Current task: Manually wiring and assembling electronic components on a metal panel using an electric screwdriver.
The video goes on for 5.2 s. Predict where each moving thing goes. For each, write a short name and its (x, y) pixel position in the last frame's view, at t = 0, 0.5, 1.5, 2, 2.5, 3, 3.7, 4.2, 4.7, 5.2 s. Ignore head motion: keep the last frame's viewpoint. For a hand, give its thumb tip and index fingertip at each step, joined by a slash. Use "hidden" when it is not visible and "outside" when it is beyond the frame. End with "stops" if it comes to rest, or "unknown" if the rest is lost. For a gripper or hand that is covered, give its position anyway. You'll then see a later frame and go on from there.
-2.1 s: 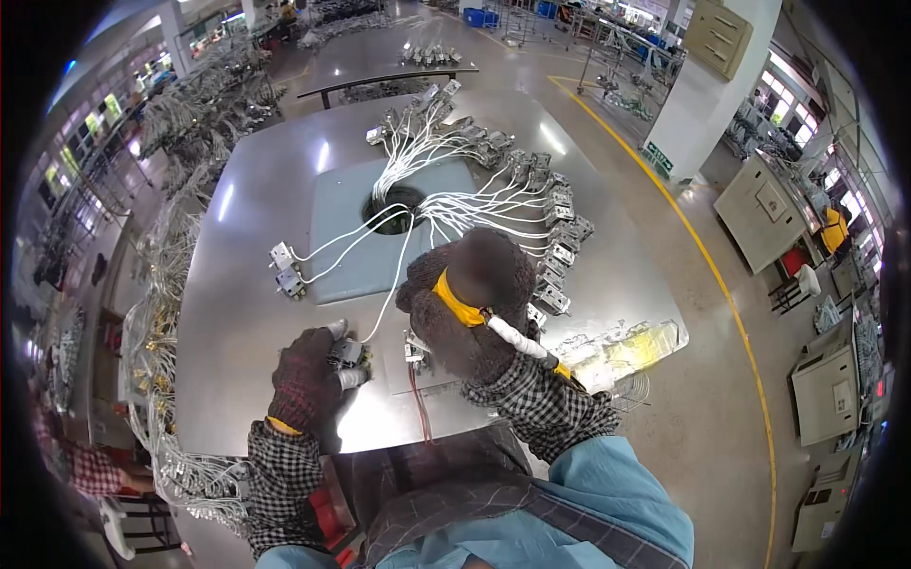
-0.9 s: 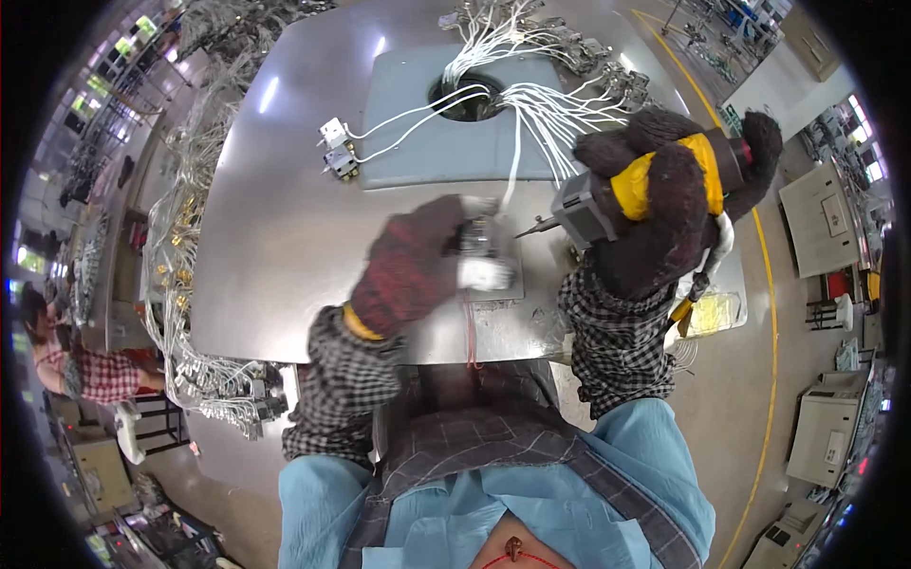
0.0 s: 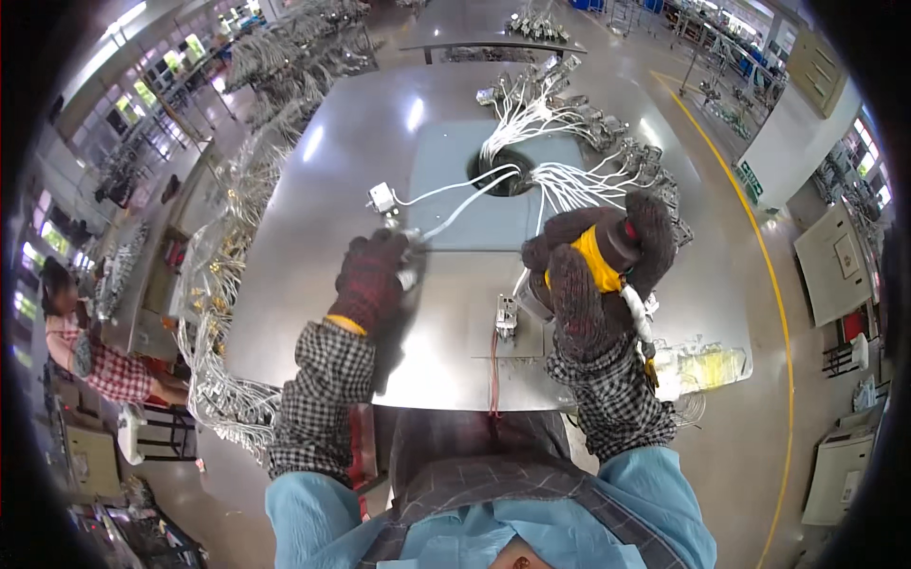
electric screwdriver with yellow tape: (591, 259) (585, 267) (605, 257) (578, 264) (580, 267) (645, 248) (626, 253) (593, 272) (594, 278) (707, 239)
metal thermostat with white lead: (403, 245) (451, 283) (508, 309) stops
metal thermostat with white lead: (382, 198) (382, 198) (382, 198) (378, 202) (474, 302) (474, 290) (506, 307) (508, 312) (505, 311) (554, 323)
left hand: (414, 275)/(407, 236) (459, 293)/(462, 266) (524, 349)/(499, 295) (371, 213)/(352, 187) (477, 323)/(476, 270) (500, 321)/(488, 265) (529, 340)/(510, 288) (528, 344)/(505, 289) (523, 346)/(503, 275) (537, 339)/(534, 281)
right hand: (566, 252)/(644, 184) (544, 259)/(619, 187) (587, 243)/(656, 176) (618, 198)/(582, 244) (605, 227)/(568, 229) (670, 225)/(715, 177) (639, 231)/(709, 180) (569, 266)/(646, 185) (568, 277)/(670, 206) (735, 214)/(761, 181)

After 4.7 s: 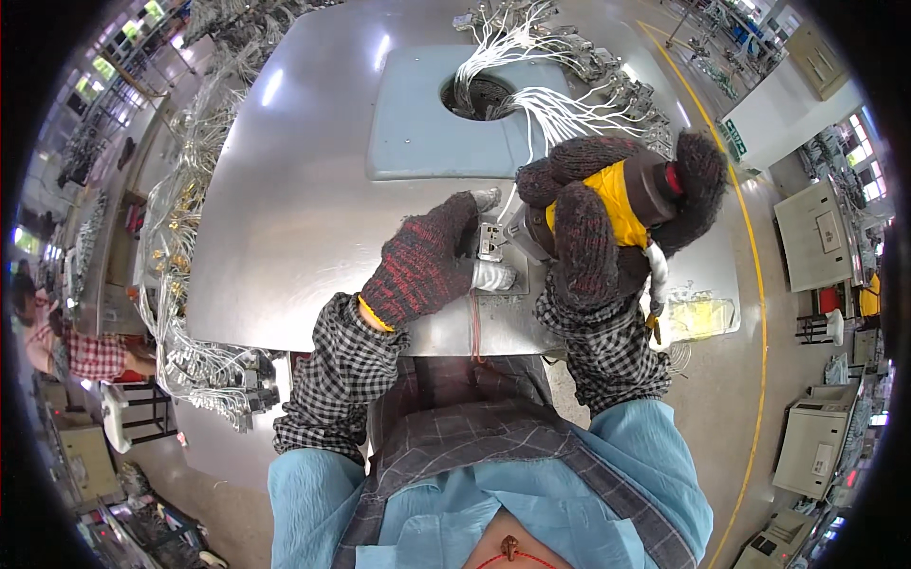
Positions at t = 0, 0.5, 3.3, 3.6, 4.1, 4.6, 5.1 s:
electric screwdriver with yellow tape: (605, 203) (715, 180) (679, 183) (658, 185) (654, 189) (649, 181) (652, 179)
metal thermostat with white lead: (490, 242) (562, 256) hidden hidden hidden hidden hidden
bundle of white-wired thermostats: (576, 114) (576, 114) (188, 370) hidden hidden hidden hidden
bundle of white-wired thermostats: (510, 40) (510, 40) (510, 40) (517, 30) (512, 21) (369, 51) (419, 152)
left hand: (508, 281)/(484, 203) (523, 274)/(519, 210) (168, 222)/(147, 213) (449, 80)/(472, 60) (464, 73)/(481, 67) (412, 99)/(411, 87) (482, 92)/(469, 66)
right hand: (575, 198)/(691, 133) (749, 159)/(773, 134) (699, 159)/(686, 144) (682, 163)/(674, 148) (676, 172)/(672, 148) (671, 164)/(668, 143) (675, 150)/(669, 138)

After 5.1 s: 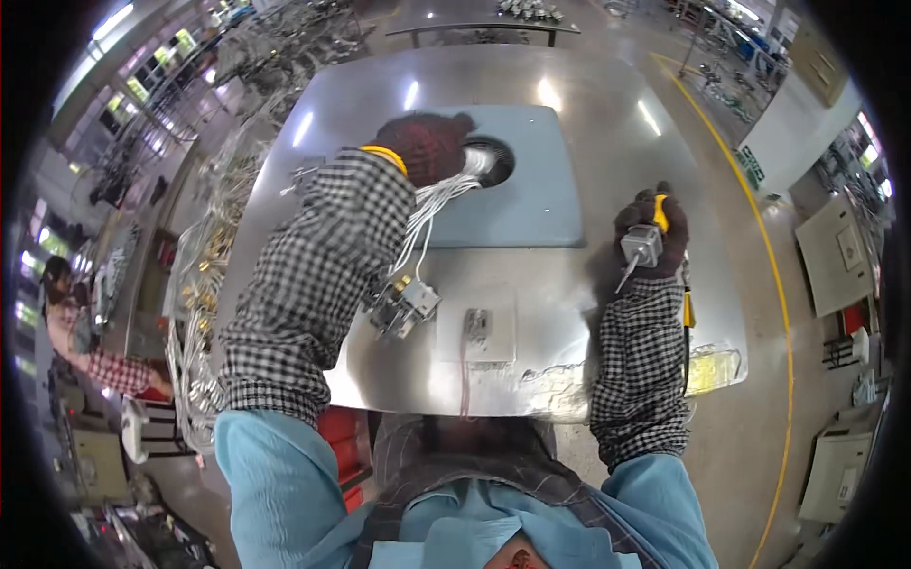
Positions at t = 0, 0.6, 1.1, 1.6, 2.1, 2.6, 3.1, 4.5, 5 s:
electric screwdriver with yellow tape: (649, 232) (691, 282) (596, 239) (482, 289) (602, 204) (558, 268) (539, 285) (539, 277) (557, 267)
bundle of white-wired thermostats: (413, 228) (359, 219) (359, 219) (359, 219) (359, 219) (359, 219) (359, 219) (365, 212) (372, 211)
metal thermostat with white lead: hidden hidden (427, 307) (427, 307) (465, 302) (477, 310) (477, 316) stops
left hand: (473, 162)/(462, 134) (412, 290)/(413, 279) (395, 311)/(408, 256) (382, 297)/(396, 256) (481, 333)/(475, 269) (494, 345)/(482, 284) (494, 346)/(478, 285) (394, 283)/(393, 238) (454, 318)/(448, 270)
right hand: (671, 198)/(665, 186) (727, 279)/(742, 180) (601, 221)/(634, 114) (458, 290)/(440, 225) (617, 166)/(623, 122) (559, 242)/(642, 168) (544, 269)/(661, 179) (521, 264)/(633, 178) (563, 242)/(651, 160)

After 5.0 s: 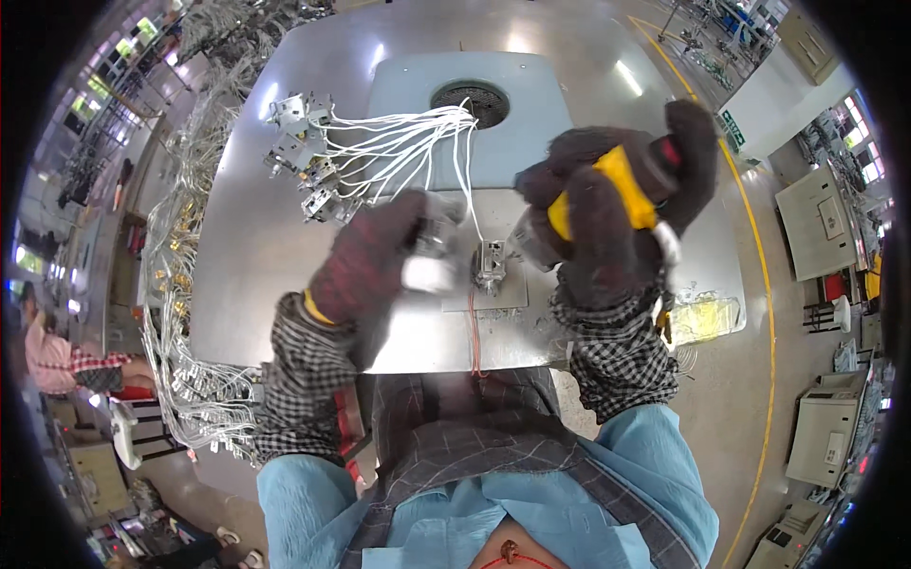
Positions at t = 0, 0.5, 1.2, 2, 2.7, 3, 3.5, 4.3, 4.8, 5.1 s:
electric screwdriver with yellow tape: (601, 196) (627, 193) (595, 208) (593, 198) (659, 187) (654, 185) (621, 193) (594, 206) (586, 196) (592, 198)
metal thermostat with white lead: (436, 239) (485, 245) (487, 262) (486, 261) (513, 254) hidden hidden hidden hidden hidden
metal thermostat with white lead: hidden hidden hidden (432, 242) (486, 230) (529, 241) (474, 242) (485, 259) stops
left hand: (462, 264)/(452, 211) (509, 291)/(480, 222) (504, 306)/(479, 231) (411, 239)/(408, 190) (508, 280)/(487, 204) (536, 269)/(517, 206) (494, 286)/(474, 218) (508, 307)/(470, 242) (399, 274)/(389, 232) (397, 258)/(393, 211)
right hand: (615, 167)/(693, 96) (647, 169)/(729, 116) (589, 181)/(679, 108) (557, 187)/(658, 107) (689, 164)/(745, 111) (704, 164)/(758, 122) (606, 170)/(693, 103) (577, 209)/(646, 113) (544, 189)/(638, 98) (552, 183)/(637, 105)

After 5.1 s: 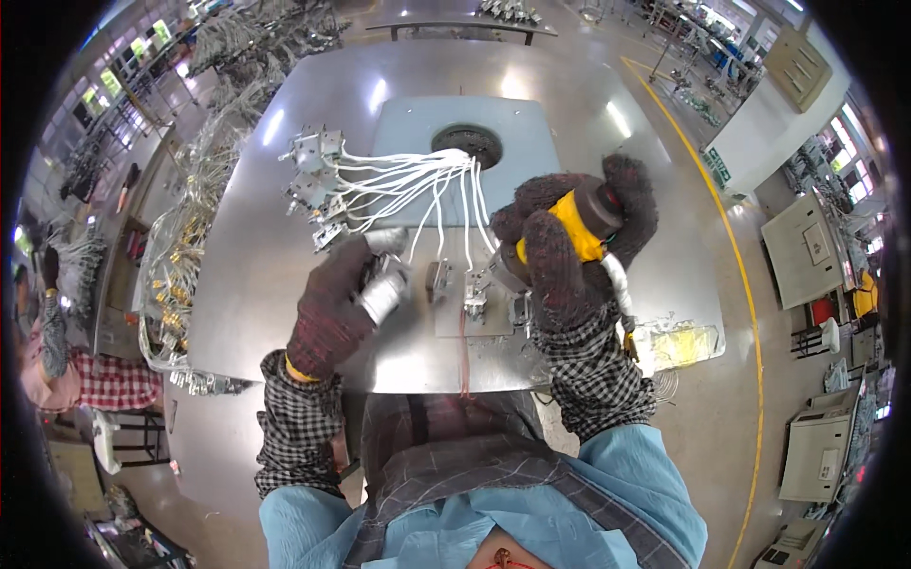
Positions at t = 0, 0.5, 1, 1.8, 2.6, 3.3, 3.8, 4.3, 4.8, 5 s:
electric screwdriver with yellow tape: (562, 232) (557, 224) (622, 219) (575, 232) (566, 235) (567, 235) (569, 237) (565, 244) (561, 245) (571, 228)
metal thermostat with white lead: (438, 277) (432, 311) (462, 283) (473, 290) stops
metal thermostat with white lead: hidden hidden hidden hidden (417, 268) (417, 268) (417, 268) (417, 268) (424, 247) (428, 256)
left hand: (393, 287)/(390, 245) (459, 346)/(451, 277) (485, 318)/(472, 253) (491, 324)/(466, 270) (346, 206)/(300, 158) (320, 165)/(313, 118) (329, 176)/(312, 144) (356, 141)/(346, 99) (443, 280)/(432, 227) (460, 292)/(451, 231)
right hand: (528, 220)/(602, 151) (553, 208)/(590, 153) (647, 195)/(712, 155) (572, 215)/(651, 160) (542, 222)/(631, 151) (545, 225)/(627, 156) (556, 221)/(637, 163) (557, 226)/(640, 171) (534, 231)/(632, 163) (575, 210)/(656, 151)

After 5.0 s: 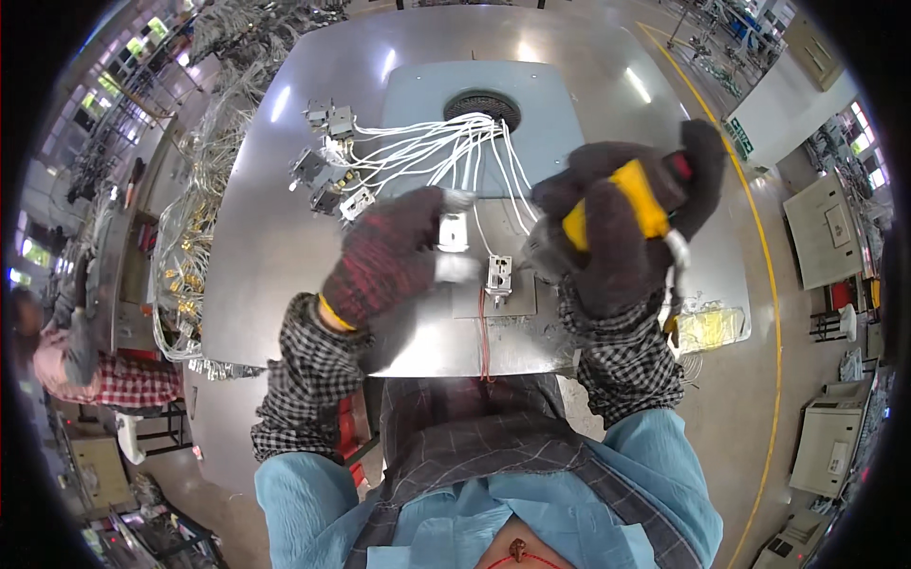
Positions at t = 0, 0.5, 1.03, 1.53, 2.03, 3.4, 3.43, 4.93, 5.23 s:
electric screwdriver with yellow tape: (612, 206) (580, 210) (574, 169) (598, 170) (633, 193) (604, 215) stops
bundle of white-wired thermostats: (384, 156) (409, 160) (368, 186) (377, 171) (377, 171) (392, 170) (388, 170) (384, 179) (379, 165)
metal thermostat with white lead: (498, 275) (539, 279) (568, 283) (568, 283) (568, 283) hidden hidden hidden hidden
metal thermostat with white lead: (453, 230) (451, 259) (451, 259) (451, 259) (492, 263) (499, 274) stops
left hand: (487, 268)/(477, 202) (418, 221)/(415, 161) (338, 215)/(337, 175) (410, 252)/(418, 201) (518, 307)/(496, 233) (400, 236)/(379, 166) (386, 235)/(370, 172) (334, 147)/(344, 119) (387, 261)/(409, 200)
right hand: (619, 187)/(704, 127) (574, 191)/(644, 111) (541, 169)/(559, 100) (563, 168)/(594, 94) (650, 181)/(724, 99) (579, 198)/(677, 126) (577, 196)/(676, 123) (576, 191)/(666, 124) (571, 200)/(661, 126)

